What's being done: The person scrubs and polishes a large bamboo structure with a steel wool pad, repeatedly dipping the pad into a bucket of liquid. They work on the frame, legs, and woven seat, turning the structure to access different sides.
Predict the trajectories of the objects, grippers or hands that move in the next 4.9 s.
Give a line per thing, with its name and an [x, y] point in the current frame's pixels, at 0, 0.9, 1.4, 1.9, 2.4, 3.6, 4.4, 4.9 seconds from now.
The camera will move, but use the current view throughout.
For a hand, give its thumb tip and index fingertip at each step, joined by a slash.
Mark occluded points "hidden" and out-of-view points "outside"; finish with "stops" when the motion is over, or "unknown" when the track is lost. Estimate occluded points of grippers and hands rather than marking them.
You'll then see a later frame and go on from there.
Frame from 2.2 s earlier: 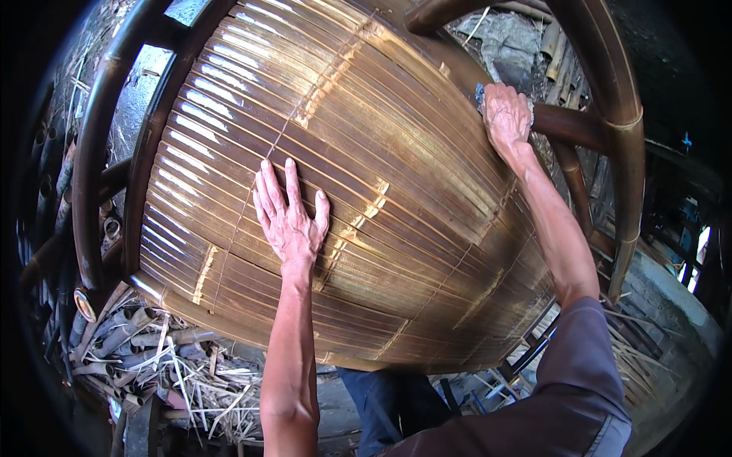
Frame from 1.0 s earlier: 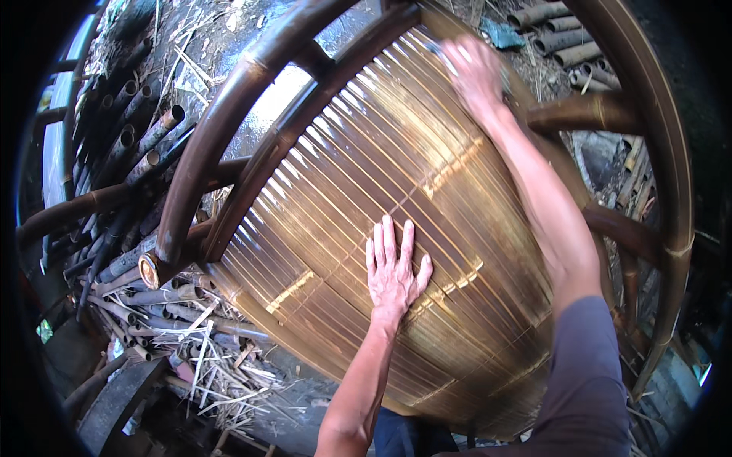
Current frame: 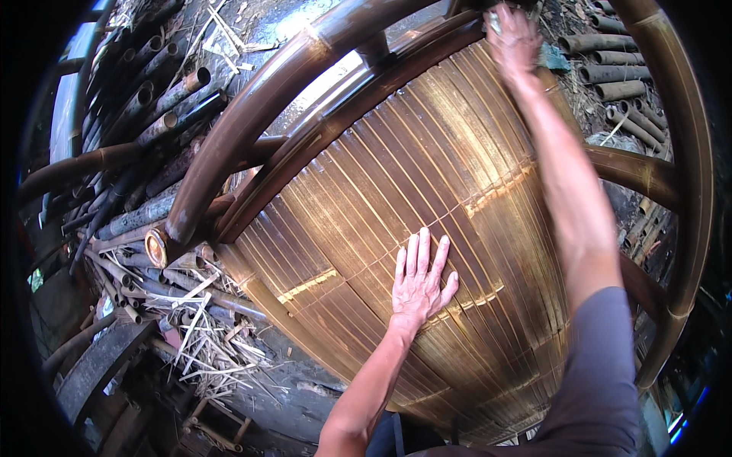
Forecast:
steel wool pad with pale fibers: [499, 23] [459, 93] [522, 287] [514, 244] [261, 229] [439, 434] [459, 437] [484, 397]
left hand: [454, 276]/[445, 238] [460, 270]/[449, 232] [461, 268]/[447, 230] [282, 283]/[251, 285] [279, 286]/[256, 282] [409, 381]/[416, 370] [418, 384]/[423, 369] [447, 390]/[458, 375]
right hand: [477, 28]/[485, 21] [460, 104]/[456, 85] [520, 281]/[528, 282] [513, 234]/[523, 229] [261, 246]/[254, 235] [447, 433]/[446, 429] [468, 443]/[471, 435] [483, 402]/[488, 403]

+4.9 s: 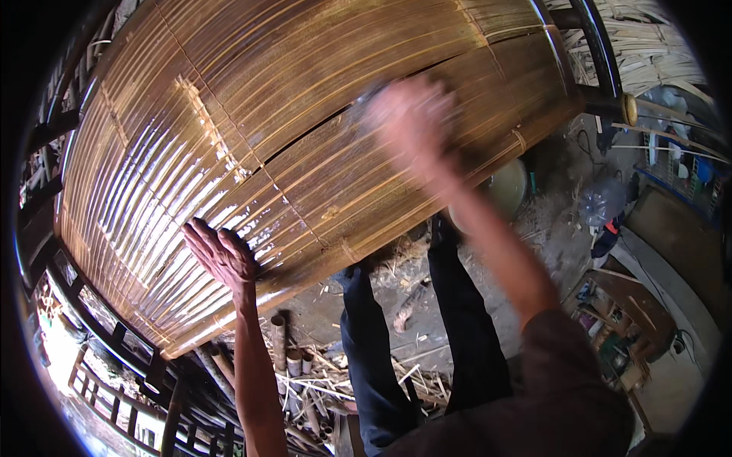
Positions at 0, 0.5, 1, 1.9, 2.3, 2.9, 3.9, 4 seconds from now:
steel wool pad with pale fibers: [373, 106] [467, 48] [526, 95] [547, 162] [552, 165] [575, 192] [579, 78] [578, 98]
left hand: [224, 232]/[195, 221] [220, 234]/[192, 223] [263, 138]/[218, 119] [448, 65]/[416, 33] [560, 148]/[553, 132] [538, 204]/[522, 184] [580, 81]/[577, 68] [577, 77]/[574, 68]
right hand: [385, 108]/[402, 93] [431, 74]/[451, 59] [520, 107]/[526, 101] [566, 134]/[539, 129] [548, 133]/[529, 131] [579, 192]/[568, 164] [613, 73]/[601, 64] [612, 73]/[602, 64]

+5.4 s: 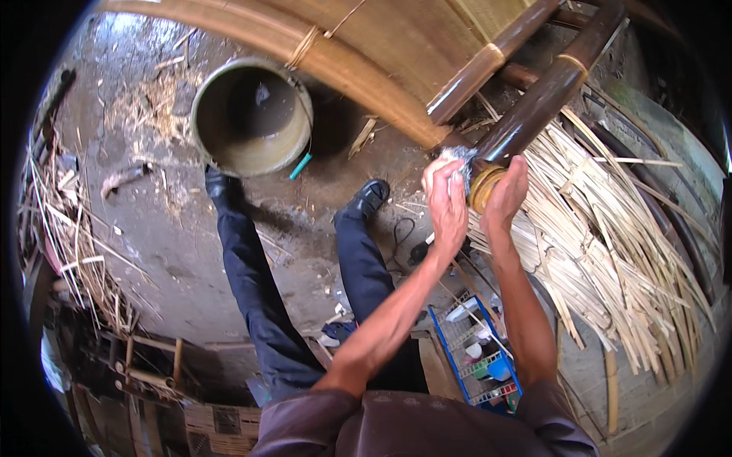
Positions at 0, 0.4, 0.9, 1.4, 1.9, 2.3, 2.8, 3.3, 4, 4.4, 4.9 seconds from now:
steel wool pad with pale fibers: [457, 163] [434, 155] [446, 163] [475, 148] [476, 135] [443, 163] [433, 143] [423, 124] [417, 120] [478, 139] [459, 123]
left hand: [450, 164]/[450, 154] [440, 169]/[434, 164] [442, 160]/[436, 153] [476, 148]/[475, 139] [482, 138]/[480, 133] [437, 170]/[436, 166] [426, 131]/[422, 124] [420, 122]/[424, 111] [422, 131]/[420, 125] [472, 137]/[473, 131] [471, 119]/[461, 124]
right hand: [519, 161]/[515, 153] [527, 159]/[514, 151] [529, 158]/[515, 152] [531, 159]/[510, 148] [542, 167]/[521, 152] [547, 164]/[528, 152] [550, 160]/[538, 154] [540, 156]/[533, 150] [548, 158]/[537, 155] [522, 157]/[523, 149] [499, 153]/[502, 147]

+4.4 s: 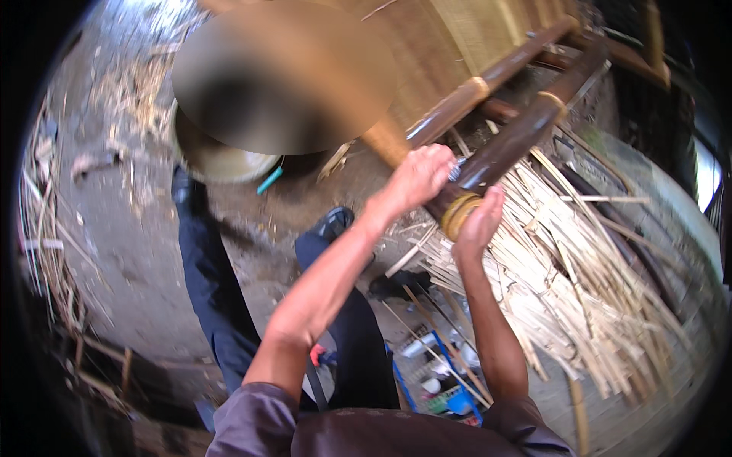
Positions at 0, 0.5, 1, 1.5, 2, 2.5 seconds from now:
steel wool pad with pale fibers: [453, 169] [436, 153] [439, 152] [443, 151] [475, 184] [249, 216]
left hand: [448, 167]/[449, 161] [448, 149]/[437, 154] [469, 117]/[459, 145] [447, 151]/[430, 151] [460, 186]/[460, 180] [240, 189]/[255, 183]
right hand: [496, 189]/[495, 183] [474, 183]/[475, 179] [470, 181]/[473, 177] [486, 184]/[473, 175] [506, 212]/[490, 188] [346, 225]/[332, 197]

